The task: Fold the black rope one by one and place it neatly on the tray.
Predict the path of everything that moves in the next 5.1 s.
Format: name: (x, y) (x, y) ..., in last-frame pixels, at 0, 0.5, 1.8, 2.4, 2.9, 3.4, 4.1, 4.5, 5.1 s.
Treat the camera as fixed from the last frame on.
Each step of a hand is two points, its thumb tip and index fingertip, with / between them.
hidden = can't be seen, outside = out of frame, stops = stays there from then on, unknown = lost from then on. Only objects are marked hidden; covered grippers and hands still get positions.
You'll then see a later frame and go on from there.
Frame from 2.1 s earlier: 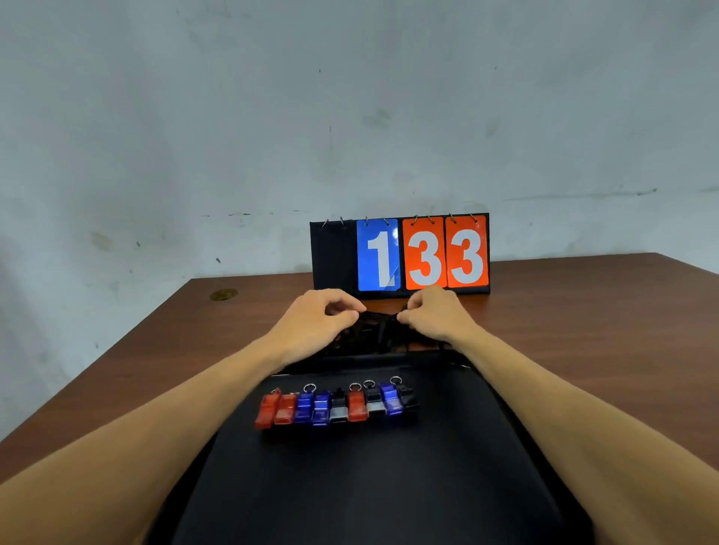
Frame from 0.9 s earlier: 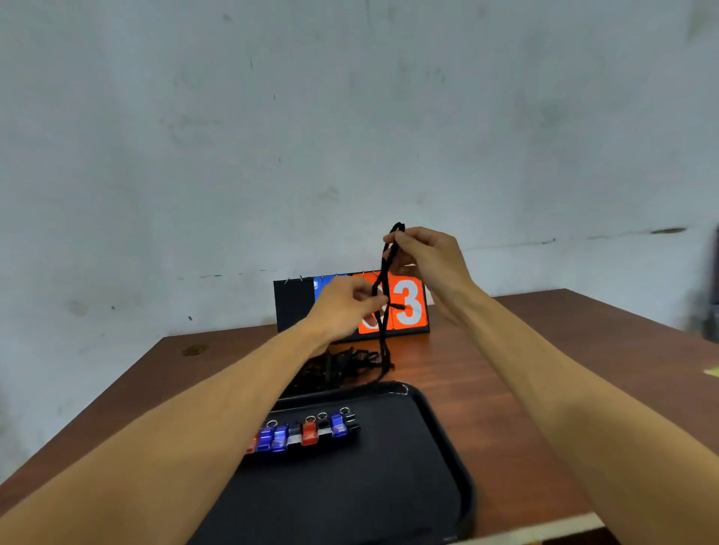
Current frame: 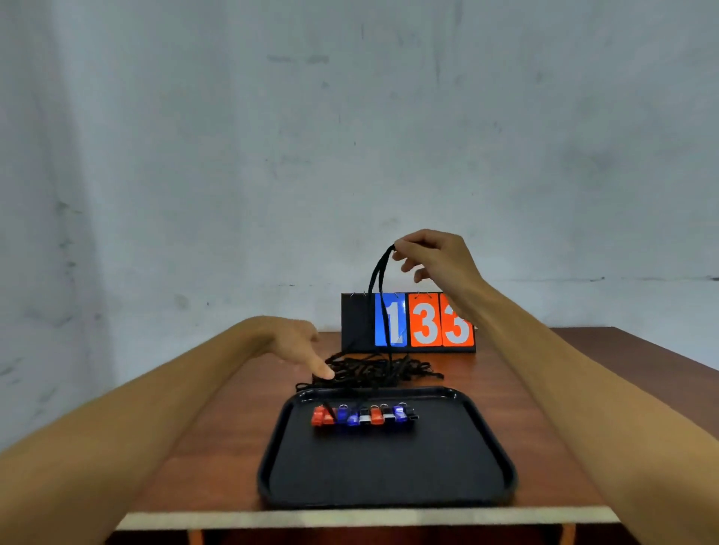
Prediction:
black rope: (376, 290) (333, 320) (341, 346) (356, 367) (357, 417) (359, 435) stops
left hand: (335, 375)/(322, 345) (353, 276)/(359, 314) (313, 301)/(329, 309) (316, 344)/(316, 344) (306, 417)/(311, 415) (313, 438)/(314, 433) (308, 430)/(312, 422) (272, 386)/(281, 380) (287, 380)/(287, 376)
right hand: (399, 243)/(394, 247) (415, 240)/(406, 240) (370, 357)/(363, 378) (402, 376)/(407, 397) (404, 406)/(398, 414) (406, 433)/(401, 428) (417, 415)/(410, 415) (399, 377)/(393, 375) (377, 363)/(381, 358)

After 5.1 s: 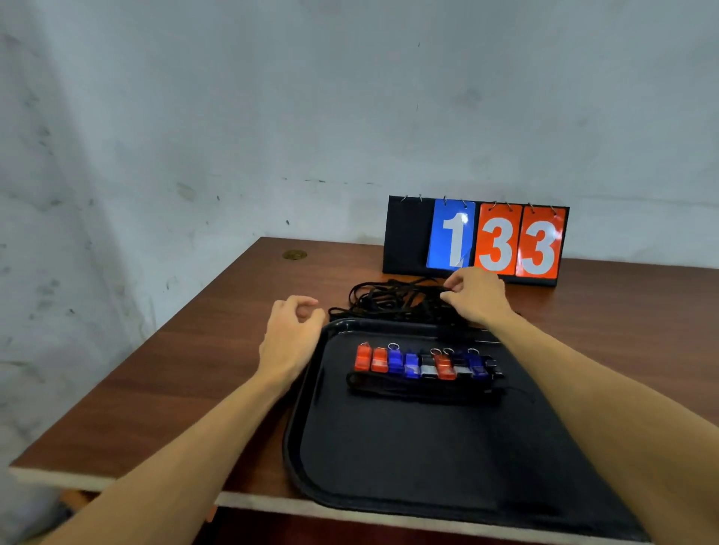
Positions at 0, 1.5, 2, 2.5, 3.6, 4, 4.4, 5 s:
black rope: hidden (500, 220) (482, 221) (388, 340) (452, 341) (439, 303) (434, 337) (420, 401)
left hand: (321, 306)/(321, 300) (548, 13)/outside (343, 74)/(369, 38) (284, 229)/(296, 211) (423, 351)/(431, 352) (370, 312)/(379, 302) (360, 335)/(375, 326) (352, 402)/(359, 400)
right hand: (438, 293)/(443, 286) (624, 38)/(493, 117) (523, 149)/(490, 246) (507, 326)/(507, 358) (494, 253)/(476, 290) (522, 298)/(503, 302) (529, 352)/(517, 342) (495, 427)/(490, 413)

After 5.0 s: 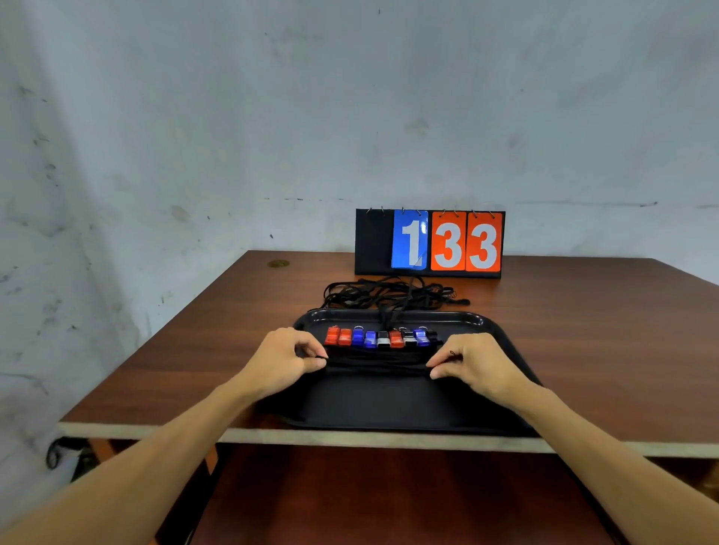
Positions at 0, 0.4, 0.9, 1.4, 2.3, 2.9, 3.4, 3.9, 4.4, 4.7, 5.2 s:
black rope: hidden hidden hidden hidden (361, 290) (345, 285) (410, 270) (458, 267) (407, 283) (395, 277) (362, 296)
left hand: (322, 366)/(326, 362) (324, 359)/(325, 352) (309, 331)/(310, 326) (279, 315)/(288, 317) (281, 317)/(289, 321) (341, 230)/(368, 234) (416, 227)/(433, 257) (425, 220)/(412, 262) (356, 233)/(347, 270) (365, 200)/(365, 242) (329, 192)/(338, 234)
right hand: (431, 377)/(428, 367) (431, 360)/(430, 355) (437, 335)/(432, 333) (388, 295)/(402, 312) (364, 282)/(366, 291) (359, 251)/(365, 270) (422, 225)/(419, 235) (459, 225)/(457, 235) (451, 270)/(452, 297) (408, 293)/(407, 297) (387, 340)/(375, 335)

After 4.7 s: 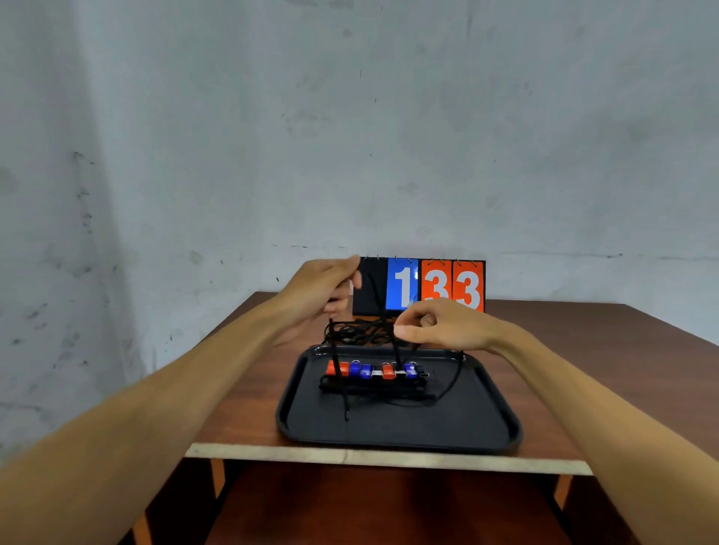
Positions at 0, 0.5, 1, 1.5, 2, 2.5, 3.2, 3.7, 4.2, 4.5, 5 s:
black rope: (382, 315) (357, 329) (347, 346) (376, 353) (382, 342) (392, 328) (340, 338) (339, 380) (346, 332) (367, 327) (373, 363)
left hand: (359, 256)/(358, 287) (332, 250)/(339, 281) (348, 334)/(356, 298) (398, 324)/(393, 314) (401, 278)/(412, 273) (362, 222)/(378, 223) (247, 262)/(251, 250) (331, 296)/(334, 298) (340, 338)/(335, 321) (327, 348)/(328, 351) (327, 364)/(329, 358)
right hand: (392, 328)/(392, 331) (376, 365)/(366, 361) (369, 291)/(357, 298) (398, 272)/(382, 269) (411, 292)/(403, 300) (385, 276)/(360, 310) (401, 353)/(397, 377) (360, 296)/(366, 335) (350, 284)/(360, 314) (406, 284)/(403, 305) (423, 361)/(416, 365)

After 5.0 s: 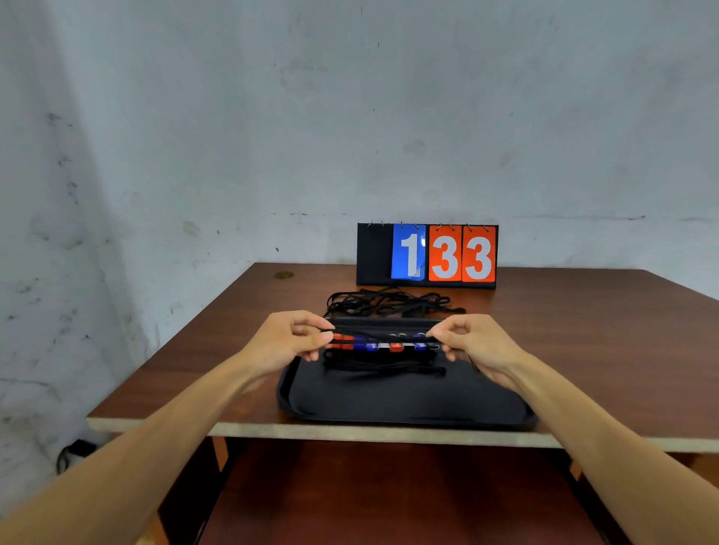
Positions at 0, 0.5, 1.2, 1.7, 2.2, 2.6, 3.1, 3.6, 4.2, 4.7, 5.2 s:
black rope: (380, 336) (377, 374) (379, 367) stops
black rope: hidden hidden hidden hidden hidden (339, 305) (372, 270) (414, 219) (490, 281) (489, 293) (430, 291)
left hand: (330, 338)/(333, 331) (329, 366)/(333, 363) (329, 367)/(331, 360) (300, 322)/(303, 321) (297, 307)/(300, 313) (301, 311)/(309, 314) (307, 316)/(305, 315) (433, 232)/(404, 198) (473, 211)/(481, 202) (461, 180)/(480, 165) (348, 192)/(376, 196)
right hand: (435, 334)/(427, 338) (428, 365)/(420, 372) (428, 363)/(430, 363) (418, 330)/(413, 329) (344, 295)/(341, 295) (331, 308)/(332, 311) (385, 226)/(384, 225) (451, 157)/(442, 157) (530, 205)/(512, 193) (490, 221)/(450, 266) (484, 308)/(487, 339)

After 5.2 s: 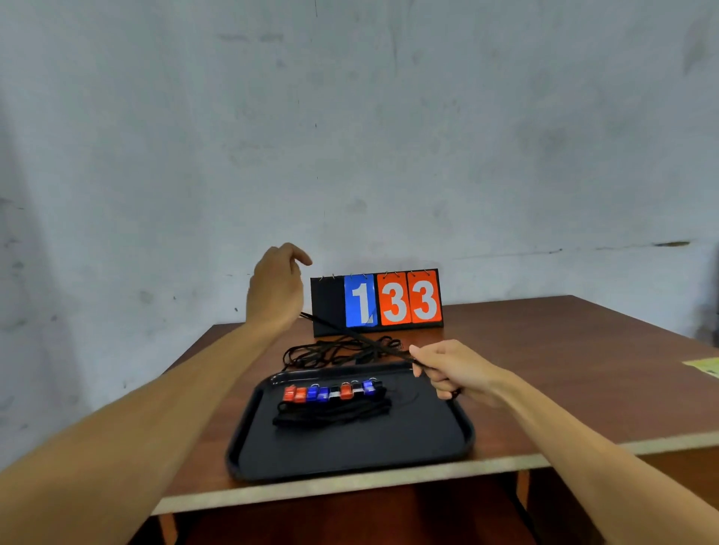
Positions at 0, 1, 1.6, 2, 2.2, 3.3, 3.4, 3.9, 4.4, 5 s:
black rope: (359, 338) (326, 437) (339, 380) (382, 361) (358, 372) (332, 428) (331, 428) (332, 419) stops
left hand: (280, 259)/(306, 260) (323, 378)/(327, 342) (375, 330)/(350, 366) (371, 290)/(356, 328) (337, 291)/(315, 332) (283, 432)/(281, 432) (283, 439)/(281, 438) (284, 425)/(279, 421) (266, 387)/(263, 381) (253, 376)/(245, 365)
right hand: (409, 348)/(415, 376) (375, 383)/(366, 384) (435, 359)/(436, 377) (417, 351)/(399, 381) (361, 391)/(371, 424) (375, 419)/(379, 414) (375, 420)/(380, 416) (378, 412)/(378, 409) (371, 385)/(370, 380) (366, 349)/(365, 348)

